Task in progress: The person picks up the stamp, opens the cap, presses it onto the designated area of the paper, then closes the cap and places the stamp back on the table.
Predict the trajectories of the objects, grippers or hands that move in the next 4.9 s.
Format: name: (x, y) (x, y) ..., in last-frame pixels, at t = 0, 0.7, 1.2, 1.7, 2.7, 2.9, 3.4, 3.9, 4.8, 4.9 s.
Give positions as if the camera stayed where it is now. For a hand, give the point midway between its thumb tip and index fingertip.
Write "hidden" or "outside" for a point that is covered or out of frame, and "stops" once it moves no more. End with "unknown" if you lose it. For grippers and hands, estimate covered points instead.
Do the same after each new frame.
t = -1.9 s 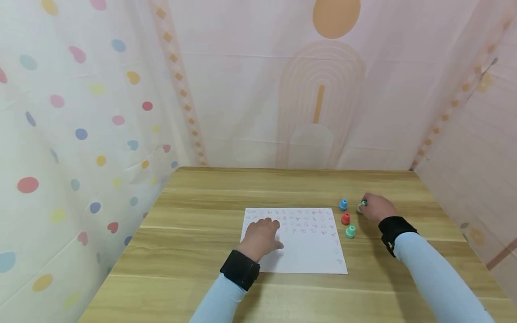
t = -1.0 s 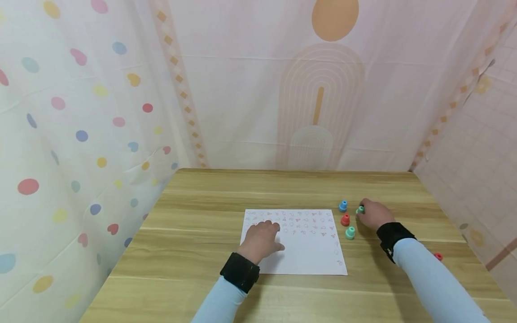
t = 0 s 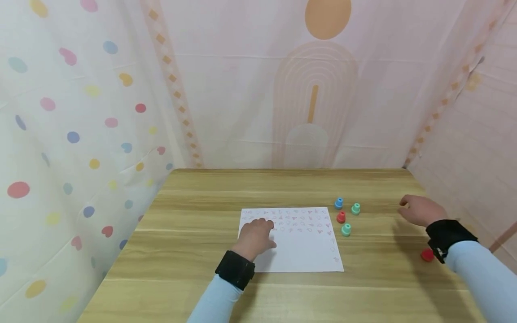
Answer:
red stamp: (428, 254) (428, 254) (427, 254) (425, 254) (364, 216) (349, 215) (323, 225) (310, 231) (302, 228) (302, 228)
red stamp cap: (427, 257) (427, 257) hidden hidden (359, 220) (345, 218) (318, 228) (304, 233) (296, 230) (296, 230)
left hand: (261, 238) (262, 237) (262, 237) (262, 237) (267, 235) (269, 235) (274, 234) (282, 233) stops
right hand: (386, 207) (410, 230) unknown

